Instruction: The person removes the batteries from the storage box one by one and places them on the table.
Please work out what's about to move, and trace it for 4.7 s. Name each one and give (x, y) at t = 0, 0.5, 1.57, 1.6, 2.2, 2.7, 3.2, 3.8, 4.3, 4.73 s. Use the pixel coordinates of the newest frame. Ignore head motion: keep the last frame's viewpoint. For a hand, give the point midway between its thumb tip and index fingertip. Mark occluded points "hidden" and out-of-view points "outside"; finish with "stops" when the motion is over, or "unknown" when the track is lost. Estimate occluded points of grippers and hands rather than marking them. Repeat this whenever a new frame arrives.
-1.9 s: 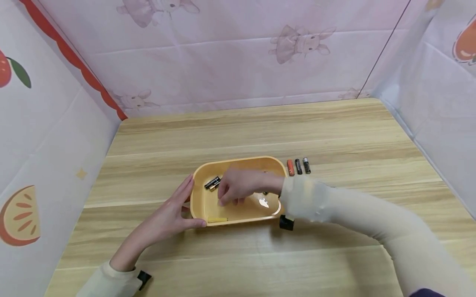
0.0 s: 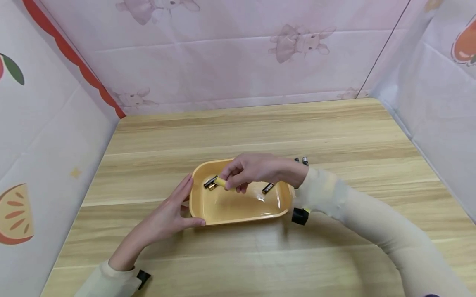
yellow battery: (222, 182) (250, 157) (310, 142) (311, 144) (323, 145) (326, 143) (317, 159) (314, 164) stops
right hand: (223, 188) (250, 163) (307, 143) (307, 144) (317, 145) (316, 145) (310, 162) (309, 165) (308, 165) (310, 157)

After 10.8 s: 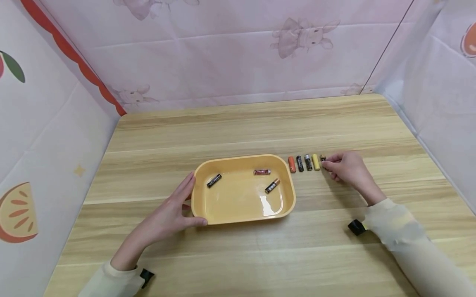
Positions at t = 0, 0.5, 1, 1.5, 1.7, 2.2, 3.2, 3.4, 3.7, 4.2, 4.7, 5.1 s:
black battery: (214, 180) (214, 180) (214, 180) (214, 180) (214, 180) (214, 180) (202, 193) (201, 189) (205, 174) (229, 141) (270, 120) (297, 110)
right hand: (319, 165) (318, 163) (320, 161) (290, 143) (261, 153) (220, 183) (199, 195) (198, 191) (201, 176) (226, 144) (266, 122) (291, 114)

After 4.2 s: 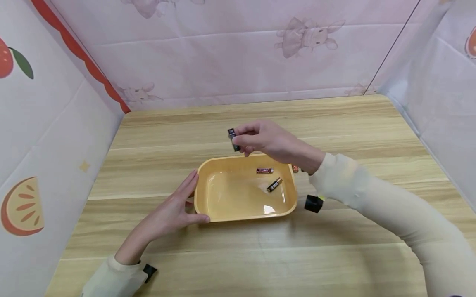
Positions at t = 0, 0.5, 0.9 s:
black battery: (234, 139) (275, 118) (302, 109)
right hand: (231, 142) (270, 121) (295, 112)

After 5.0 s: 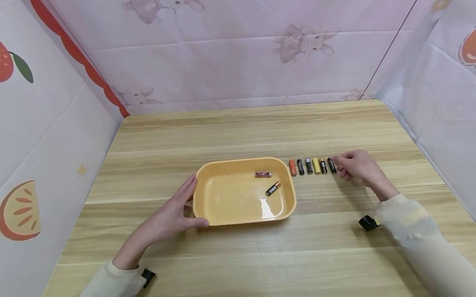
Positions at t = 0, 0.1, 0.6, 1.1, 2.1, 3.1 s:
dark red battery: (263, 174) (263, 174) (263, 174) (263, 174) (258, 177) (257, 161)
right hand: (329, 161) (328, 158) (301, 153) (270, 175) (263, 182) (255, 167)

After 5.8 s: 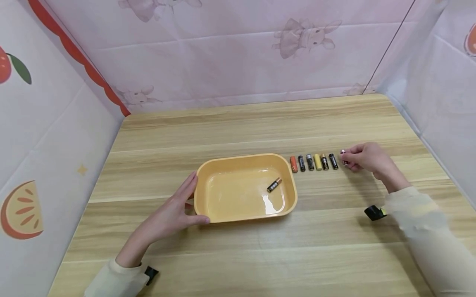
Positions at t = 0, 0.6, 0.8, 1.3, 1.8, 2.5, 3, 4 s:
black battery with orange end: (274, 185) (274, 185) (274, 185) (274, 185) (274, 185) (274, 185) (267, 180) (253, 172)
right hand: (337, 158) (335, 161) (335, 160) (338, 159) (339, 157) (280, 177) (269, 189) (246, 177)

